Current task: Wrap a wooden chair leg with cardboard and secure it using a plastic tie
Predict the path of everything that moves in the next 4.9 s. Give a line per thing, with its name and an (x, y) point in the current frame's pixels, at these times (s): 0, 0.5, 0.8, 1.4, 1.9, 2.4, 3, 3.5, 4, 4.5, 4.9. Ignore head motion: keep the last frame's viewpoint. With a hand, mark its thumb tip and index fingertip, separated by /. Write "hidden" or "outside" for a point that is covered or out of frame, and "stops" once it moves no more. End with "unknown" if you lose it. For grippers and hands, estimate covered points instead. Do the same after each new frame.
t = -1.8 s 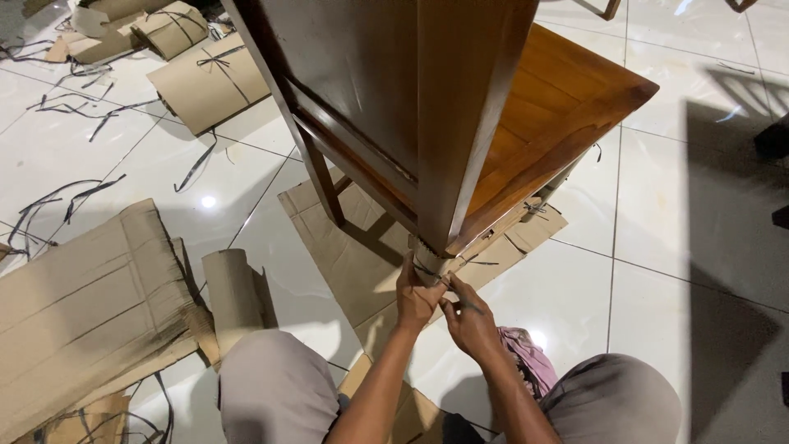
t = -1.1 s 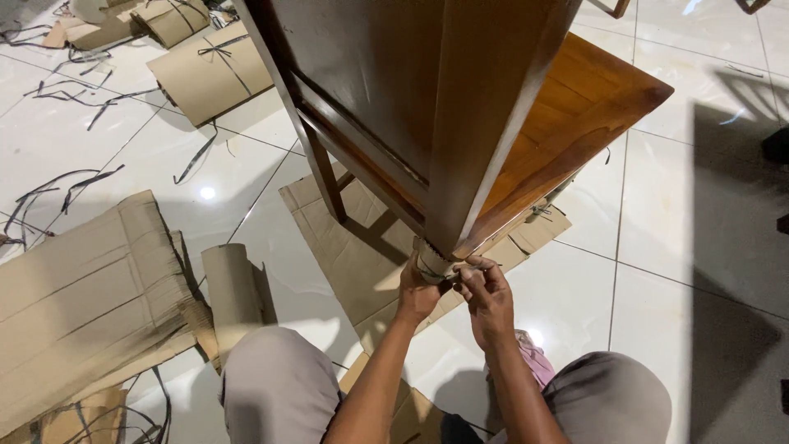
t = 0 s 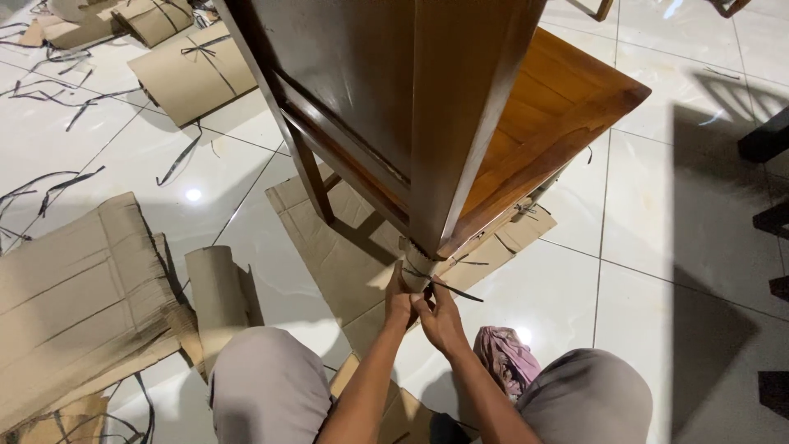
thin black plastic tie: hidden hidden hidden hidden hidden hidden hidden hidden outside outside (221, 440)
left hand: (428, 292)/(416, 266) (432, 293)/(409, 264) (422, 279)/(417, 266) (410, 319)/(391, 293) (359, 356)/(355, 343) (283, 408)/(279, 399) outside outside outside outside (261, 443)/(264, 438)
right hand: (416, 297)/(429, 275) (417, 295)/(424, 277) (415, 297)/(428, 278) (418, 320)/(431, 292) (382, 370)/(386, 361) (314, 423)/(322, 408) (288, 436)/(293, 419) (285, 438)/(282, 423) (279, 436)/(275, 424) (231, 437)/(245, 434) (239, 424)/(243, 430)

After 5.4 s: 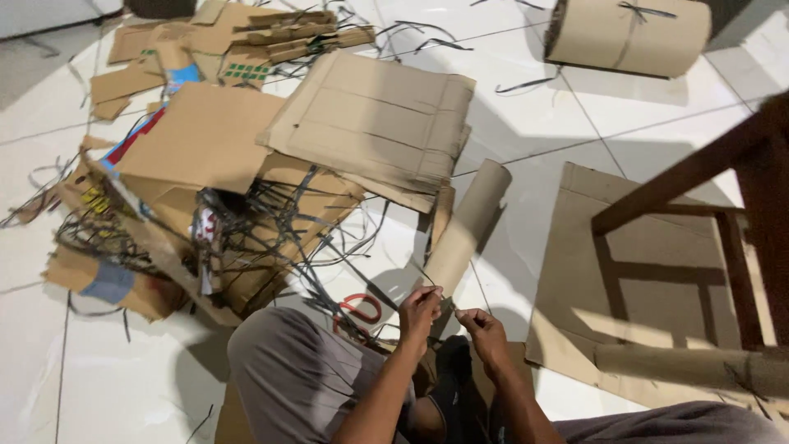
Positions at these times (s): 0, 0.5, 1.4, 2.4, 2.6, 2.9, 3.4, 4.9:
thin black plastic tie: (441, 297) (534, 311) (675, 428) (623, 387) (624, 381) (638, 360) (637, 360) (644, 374)
left hand: (437, 294)/(442, 292) (538, 329)/(540, 328) (653, 371)/(651, 333) (663, 352)/(666, 344) (662, 330)/(663, 334) (659, 323)/(650, 320) (606, 342)/(586, 339) (638, 368)/(635, 373)
right hand: (460, 315)/(457, 321) (544, 340)/(536, 339) (681, 433)/(680, 427) (637, 368)/(654, 359) (632, 367)/(650, 360) (640, 369)/(661, 363) (676, 385)/(667, 381) (656, 389)/(654, 381)

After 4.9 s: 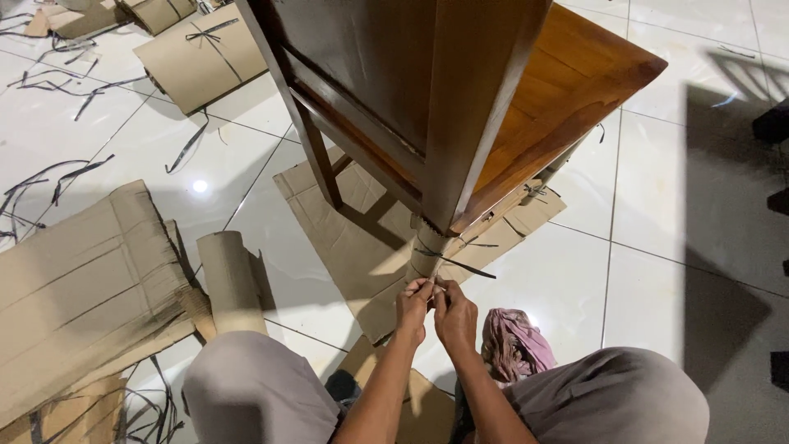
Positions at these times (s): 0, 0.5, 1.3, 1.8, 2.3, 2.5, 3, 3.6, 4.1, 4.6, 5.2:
left hand: (433, 279)/(435, 283) (436, 282)/(437, 285) (429, 291)/(427, 290) (426, 295)/(420, 290) (417, 286)/(421, 288) (419, 288)/(422, 292) (416, 285)/(419, 289) (416, 278)/(419, 283) (402, 277)/(416, 284) (406, 280)/(417, 280) (417, 298)/(418, 279)
right hand: (439, 290)/(437, 285) (441, 302)/(437, 301) (426, 282)/(429, 280) (425, 280)/(422, 282) (431, 286)/(427, 280) (431, 288)/(426, 279) (430, 289)/(424, 281) (426, 288)/(424, 289) (430, 288)/(430, 285) (427, 286)/(432, 278) (427, 289)/(426, 287)

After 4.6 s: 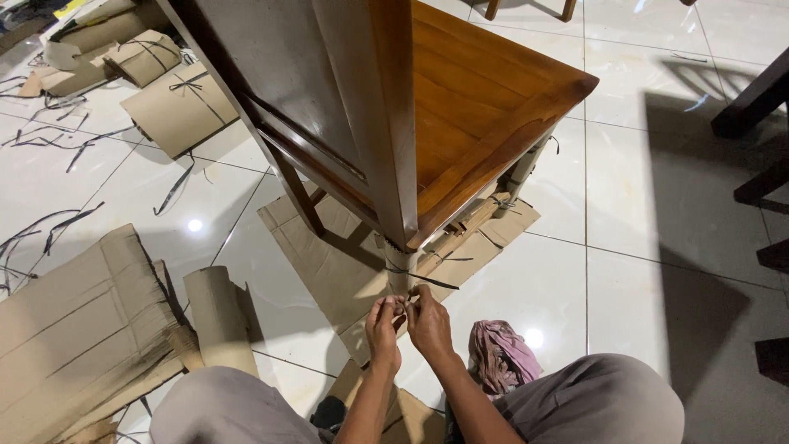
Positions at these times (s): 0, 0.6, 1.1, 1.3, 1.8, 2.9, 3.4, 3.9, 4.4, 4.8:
left hand: (388, 300)/(399, 300) (401, 317)/(401, 299) (403, 310)/(407, 298) (405, 310)/(409, 306) (402, 306)/(409, 310) (394, 286)/(403, 286) (392, 301)/(401, 299) (402, 310)/(407, 306) (405, 311)/(411, 301) (412, 318)/(417, 308)
right hand: (408, 305)/(413, 296) (409, 307)/(408, 306) (410, 305)/(410, 307) (413, 304)/(412, 304) (421, 311)/(420, 306) (418, 314)/(412, 315) (420, 320)/(412, 317) (422, 319)/(413, 316) (422, 320)/(418, 316) (414, 329)/(410, 328)

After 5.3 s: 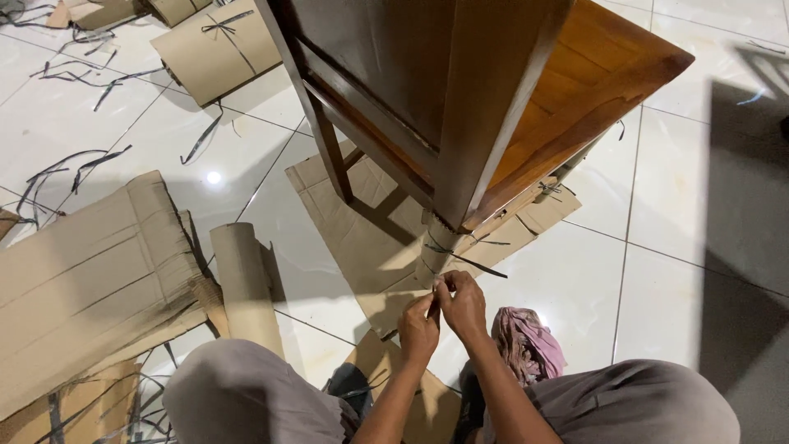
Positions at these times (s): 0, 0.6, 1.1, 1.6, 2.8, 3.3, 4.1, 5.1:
left hand: (437, 305)/(442, 294) (422, 286)/(425, 283) (433, 274)/(428, 276) (432, 274)/(421, 278) (420, 288)/(423, 285) (423, 290)/(426, 283) (419, 277)/(421, 273) (425, 278)/(426, 275)
right hand: (438, 283)/(444, 284) (436, 284)/(431, 280) (435, 280)/(435, 278) (439, 280)/(436, 277) (434, 288)/(431, 286) (437, 289)/(433, 285) (445, 290)/(446, 292) (442, 298)/(442, 310)

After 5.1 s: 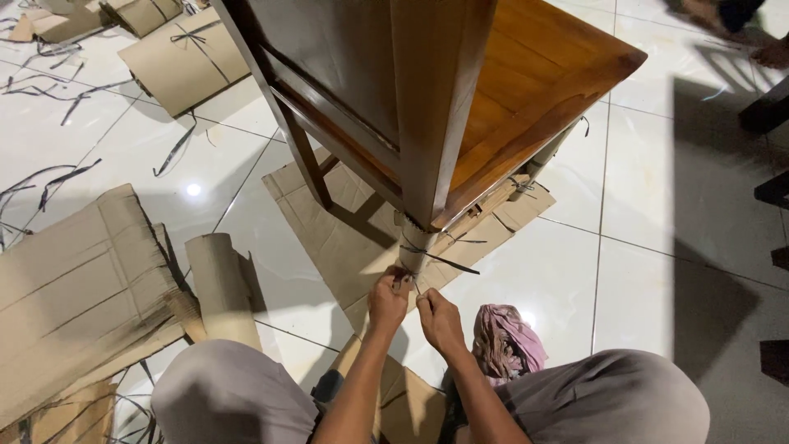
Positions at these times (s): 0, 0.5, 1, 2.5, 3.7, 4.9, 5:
left hand: (405, 280)/(406, 277) (407, 297)/(409, 296) (377, 327)/(384, 328) (247, 443)/outside (226, 407)/(230, 401) (138, 413)/(118, 411) (125, 416)/(112, 417)
right hand: (422, 299)/(423, 311) (416, 314)/(421, 327) (386, 335)/(391, 343) (285, 411)/(290, 407) (253, 381)/(246, 385) (281, 436)/(281, 423) (285, 434)/(285, 421)

